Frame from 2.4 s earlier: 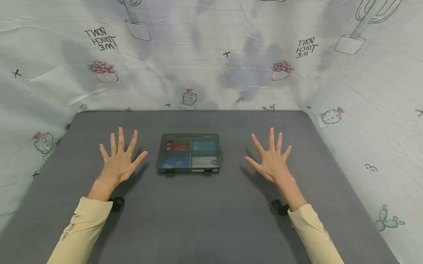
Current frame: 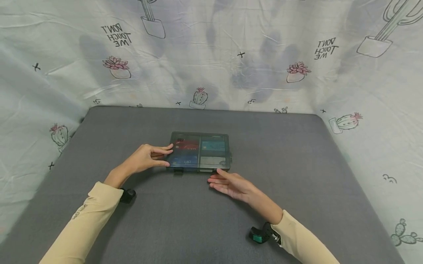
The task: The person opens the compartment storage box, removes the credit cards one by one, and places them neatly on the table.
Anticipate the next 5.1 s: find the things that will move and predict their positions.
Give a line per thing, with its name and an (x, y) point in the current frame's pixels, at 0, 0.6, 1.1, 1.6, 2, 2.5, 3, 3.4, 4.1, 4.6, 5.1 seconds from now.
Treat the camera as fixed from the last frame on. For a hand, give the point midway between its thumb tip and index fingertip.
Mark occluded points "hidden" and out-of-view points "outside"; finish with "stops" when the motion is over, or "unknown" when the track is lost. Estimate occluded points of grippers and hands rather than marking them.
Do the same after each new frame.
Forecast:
right hand: (213, 174) (213, 169) (214, 169) (209, 175) (204, 185) (183, 170) (175, 167) (171, 175) (201, 177) (222, 166) (222, 164)

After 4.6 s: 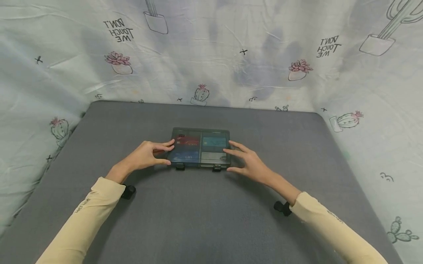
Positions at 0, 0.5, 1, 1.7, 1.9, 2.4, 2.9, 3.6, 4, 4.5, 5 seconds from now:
translucent dark compartment storage box: (200, 147) (200, 148) (199, 147) (199, 146) (199, 142) (200, 137) stops
right hand: (224, 162) (224, 160) (224, 158) (227, 133) (230, 117) (227, 105) (224, 115) (222, 122) (223, 124) (227, 122) (230, 129)

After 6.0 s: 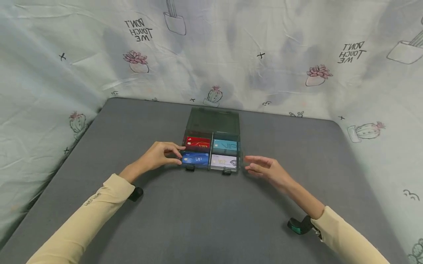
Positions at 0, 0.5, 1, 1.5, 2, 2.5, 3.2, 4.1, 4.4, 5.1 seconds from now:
white credit card: (224, 161) (224, 161) (224, 161) (223, 162) (222, 162) (222, 162) (222, 160) (231, 155) (241, 155) (263, 157)
right hand: (246, 164) (240, 163) (232, 164) (233, 173) (231, 169) (232, 162) (228, 158) (237, 156) (249, 156) (269, 158)

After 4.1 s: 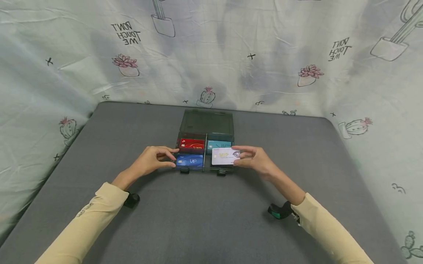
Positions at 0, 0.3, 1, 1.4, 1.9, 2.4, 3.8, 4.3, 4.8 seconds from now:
white credit card: (225, 156) (235, 155) (257, 157) (264, 156) (265, 148) (265, 139) (260, 131) (258, 134) (257, 132)
right hand: (231, 157) (243, 156) (263, 157) (271, 157) (272, 149) (272, 140) (268, 132) (265, 133) (264, 132)

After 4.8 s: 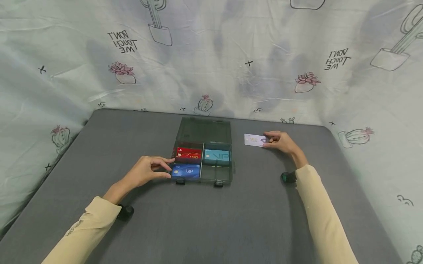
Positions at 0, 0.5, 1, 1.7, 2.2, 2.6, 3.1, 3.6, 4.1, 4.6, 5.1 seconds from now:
right hand: (263, 140) (263, 140) (263, 142) (263, 146) (268, 142) (268, 146) (261, 152) (249, 158) (232, 159) (222, 153) (223, 155)

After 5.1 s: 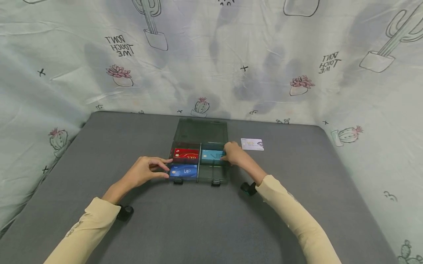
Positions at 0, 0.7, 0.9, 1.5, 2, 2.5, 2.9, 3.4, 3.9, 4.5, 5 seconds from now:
light blue VIP credit card: (213, 155) (212, 156) (212, 158) (211, 156) (213, 153) (220, 151) (228, 154) (236, 162) (245, 170) (254, 170) (256, 167)
right hand: (220, 158) (220, 163) (221, 163) (215, 155) (216, 152) (226, 152) (234, 156) (243, 164) (251, 171) (262, 169) (263, 167)

